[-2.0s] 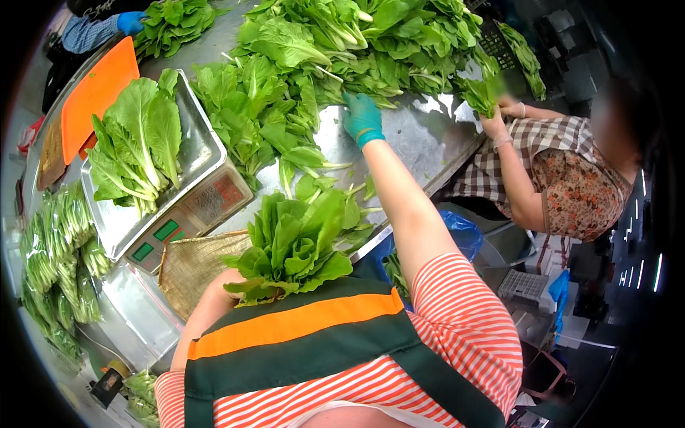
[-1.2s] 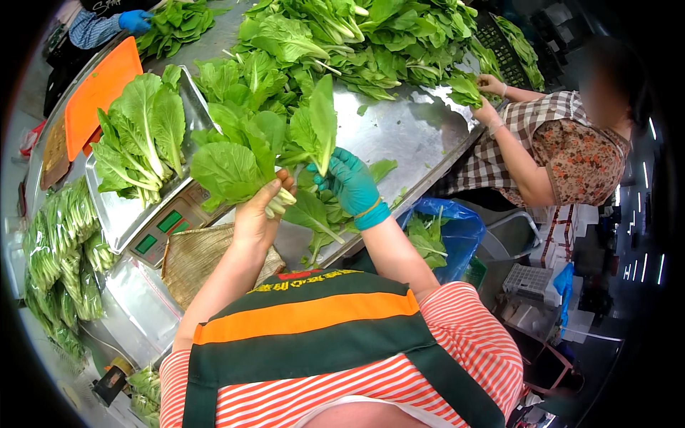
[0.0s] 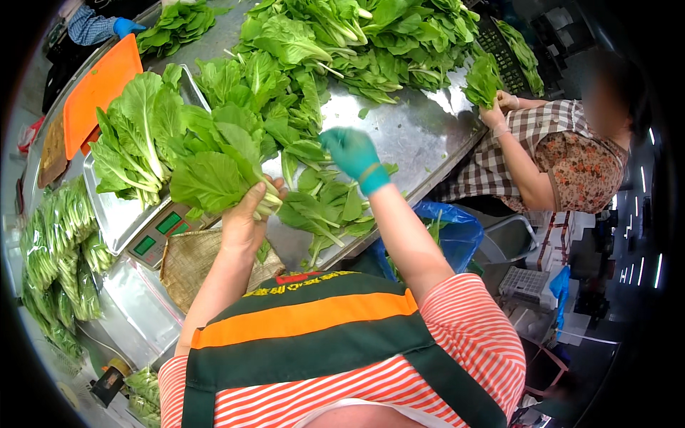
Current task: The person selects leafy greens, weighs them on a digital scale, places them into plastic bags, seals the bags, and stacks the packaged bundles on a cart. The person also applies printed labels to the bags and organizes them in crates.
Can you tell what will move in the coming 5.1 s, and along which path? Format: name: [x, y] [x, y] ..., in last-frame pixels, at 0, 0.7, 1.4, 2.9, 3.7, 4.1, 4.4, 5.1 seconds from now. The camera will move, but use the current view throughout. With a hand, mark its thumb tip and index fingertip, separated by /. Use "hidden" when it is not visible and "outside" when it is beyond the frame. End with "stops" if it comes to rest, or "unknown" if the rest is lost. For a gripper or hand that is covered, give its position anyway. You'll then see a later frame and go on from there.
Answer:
bunch of leafy greens: [219, 166] [230, 165] [245, 172] [243, 152] [255, 155] [266, 154] [260, 146] [253, 146]
left hand: [265, 188]/[265, 177] [266, 185]/[272, 174] [282, 201]/[278, 186] [274, 182]/[262, 162] [287, 195]/[277, 169] [285, 194]/[281, 176] [281, 187]/[270, 163] [280, 184]/[270, 162]
right hand: [318, 146]/[321, 143] [315, 175]/[292, 181] [311, 182]/[302, 189] [297, 184]/[293, 177] [310, 198]/[301, 171] [303, 202]/[297, 178] [301, 194]/[300, 179] [339, 174]/[336, 163]

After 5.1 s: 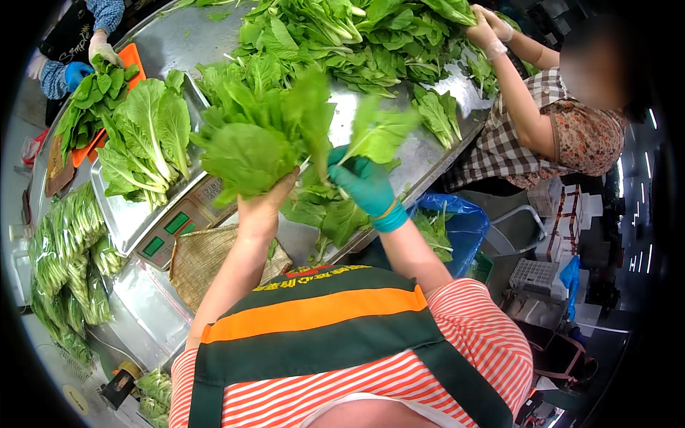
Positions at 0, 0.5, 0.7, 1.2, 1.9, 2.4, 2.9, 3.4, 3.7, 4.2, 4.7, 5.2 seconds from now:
bunch of leafy greens: [257, 141] [264, 148] [253, 148] [312, 151] [136, 141] [137, 159] stops
large leafy green stalk: hidden hidden hidden hidden hidden hidden hidden [134, 157] [126, 151] [194, 59] hidden hidden
left hand: [284, 177]/[273, 156] [294, 182]/[279, 159] [283, 174]/[280, 159] [311, 204]/[290, 170] [153, 157]/[121, 158] [232, 261]/[210, 235] [275, 267]/[243, 236] [140, 214]/[134, 212] [149, 223]/[142, 219] [209, 245]/[204, 238] [204, 254]/[197, 246] [135, 195]/[136, 207]
right hand: [341, 164]/[337, 154] [309, 190]/[308, 174] [329, 177]/[320, 166] [291, 199]/[300, 158] [160, 139]/[174, 100] [239, 177]/[230, 138] [264, 188]/[251, 167] [169, 194]/[183, 181] [158, 183]/[167, 167] [243, 116]/[233, 116] [407, 134]/[411, 125] [198, 205]/[189, 195]

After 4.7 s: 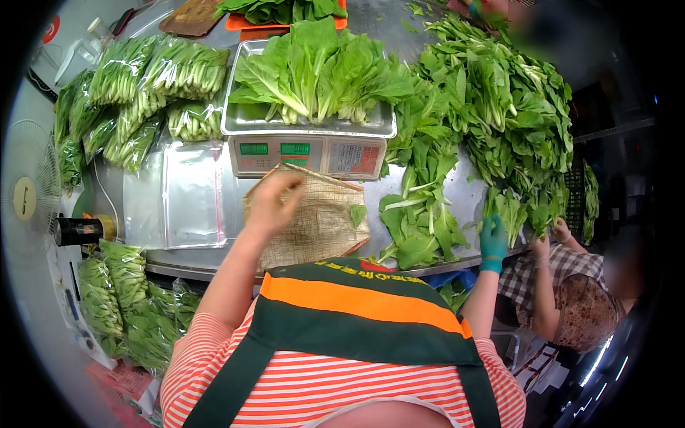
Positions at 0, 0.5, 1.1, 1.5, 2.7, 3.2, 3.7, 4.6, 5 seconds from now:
bunch of leafy greens: [319, 77] [319, 77] [319, 77] [319, 77] [291, 203] [272, 195] [309, 221] [294, 227] [293, 225]
brown woven wrapping sheet: [310, 216] [310, 216] [310, 216] [310, 216] [310, 216] [310, 216] [310, 216] [303, 251] [304, 239]
small leafy green stalk: [257, 86] [254, 80] [454, 163] hidden hidden hidden hidden hidden hidden
left hand: [302, 191]/[300, 180] [277, 96]/[263, 105] [378, 186]/[376, 171] [222, 117]/[226, 108] [294, 229]/[291, 203] [284, 235]/[278, 202] [287, 224]/[296, 203] [257, 239]/[254, 240] [284, 280]/[289, 270]
right hand: [488, 219]/[493, 215] [348, 152]/[342, 138] [448, 188]/[440, 184] [476, 196]/[474, 182] [321, 238]/[322, 175] [295, 234]/[285, 197] [337, 215]/[332, 203] [303, 243]/[292, 183] [300, 241]/[288, 187]

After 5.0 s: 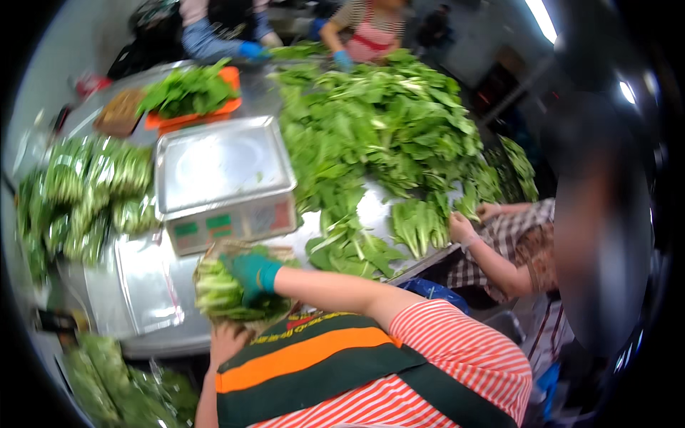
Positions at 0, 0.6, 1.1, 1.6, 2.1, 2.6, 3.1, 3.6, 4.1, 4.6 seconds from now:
bunch of leafy greens: [238, 289] [231, 280] [243, 278] [237, 285] [232, 292] [230, 292] [232, 290] [218, 291] [211, 293] [211, 281]
brown woven wrapping sheet: [252, 300] [253, 276] [252, 301] [250, 300] [237, 300] [235, 300] [237, 299] [232, 297] [221, 301] [223, 296]
clear plastic bag: hidden hidden [149, 281] [149, 281] [149, 281] [149, 279] [148, 280] [167, 304] [188, 292] [186, 272]
left hand: [247, 341]/[248, 331] [232, 317]/[225, 314] [220, 296]/[216, 290] [220, 295]/[216, 291] [152, 287]/[146, 285] [151, 293]/[147, 296] [134, 291]/[140, 295] [184, 296]/[181, 291] [199, 291]/[197, 280] [176, 300]/[146, 300]
right hand: [247, 301]/[224, 258] [242, 299]/[228, 264] [223, 263]/[226, 250] [219, 289]/[232, 273] [245, 309]/[234, 277] [245, 309]/[233, 274] [244, 308]/[233, 273] [239, 306]/[225, 275] [228, 303]/[213, 274] [217, 291]/[213, 265]

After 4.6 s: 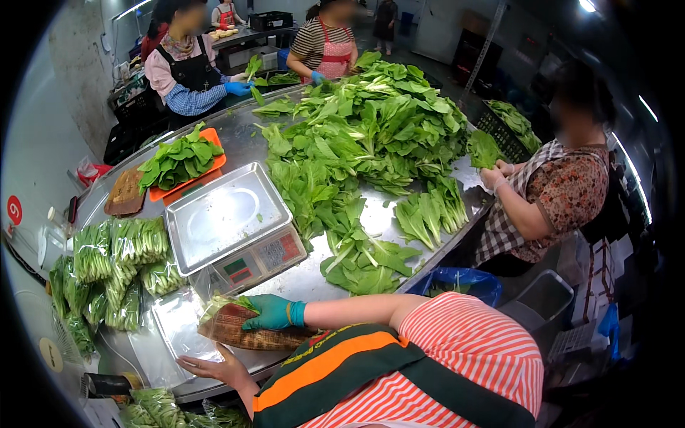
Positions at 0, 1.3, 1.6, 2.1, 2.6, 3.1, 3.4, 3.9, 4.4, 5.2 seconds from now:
bunch of leafy greens: [241, 321] [253, 328] [216, 308] [245, 320] [251, 337] [242, 338] [234, 308] [247, 293] [248, 286] [218, 267]
brown woven wrapping sheet: [255, 332] [261, 331] [225, 317] [251, 328] [261, 337] [269, 336] [258, 316] [257, 261] [295, 215] [295, 215]
clear plastic bag: [209, 316] [242, 335] [199, 305] [236, 322] [246, 342] [249, 337] [222, 330] [248, 305] [246, 286] [216, 258]
left hand: [212, 344]/[185, 349] [299, 341]/[301, 336] [268, 336]/[272, 334] [297, 342]/[298, 339] [320, 337]/[324, 335] [319, 337]/[322, 333] [249, 352]/[260, 338] [206, 318]/[228, 316] [197, 304]/[219, 302] [141, 246]/[161, 241]
right hand: [245, 328]/[237, 306] [254, 328]/[227, 309] [233, 316]/[216, 297] [240, 329]/[228, 314] [250, 335]/[231, 330] [248, 330]/[233, 323] [254, 281]/[244, 282] [277, 218]/[264, 216] [289, 247]/[266, 216] [261, 198]/[248, 198]

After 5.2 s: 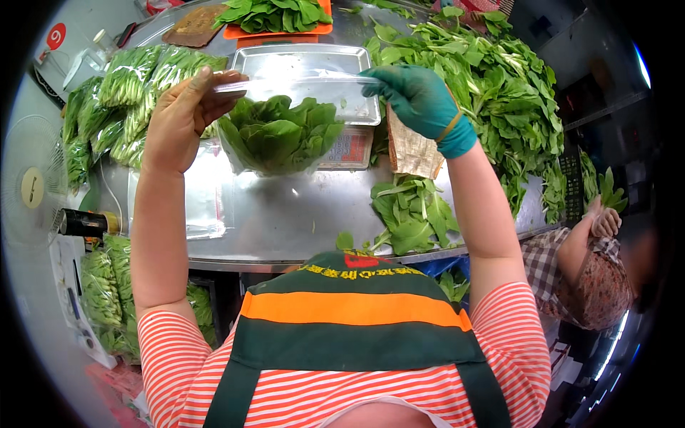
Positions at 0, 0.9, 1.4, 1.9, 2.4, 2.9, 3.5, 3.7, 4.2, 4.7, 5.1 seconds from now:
bunch of leafy greens: [280, 134] [278, 198] [271, 204] [277, 204] [300, 154] [299, 97] [299, 97] [299, 97] [304, 99] [303, 94] [307, 106]
clear plastic bag: [287, 123] [289, 201] [287, 205] [298, 204] [313, 161] [307, 112] [305, 117] [305, 119] [316, 123] [309, 118] [308, 113]
left hand: [199, 69]/[229, 74] [369, 239]/[374, 231] [371, 253]/[380, 244] [331, 171]/[330, 159] [279, 119]/[276, 110] [258, 161]/[256, 158] [266, 177]/[279, 189] [269, 179]/[281, 190] [275, 190]/[288, 201] [266, 157]/[276, 134] [257, 134]/[263, 144]
right hand: [381, 85]/[366, 76] [354, 223]/[346, 211] [320, 214]/[315, 198] [381, 225]/[364, 237] [416, 198]/[408, 198] [396, 157]/[390, 145] [336, 161]/[330, 146] [282, 190]/[281, 179] [359, 223]/[363, 218] [393, 148]/[380, 127] [371, 128]/[362, 137]

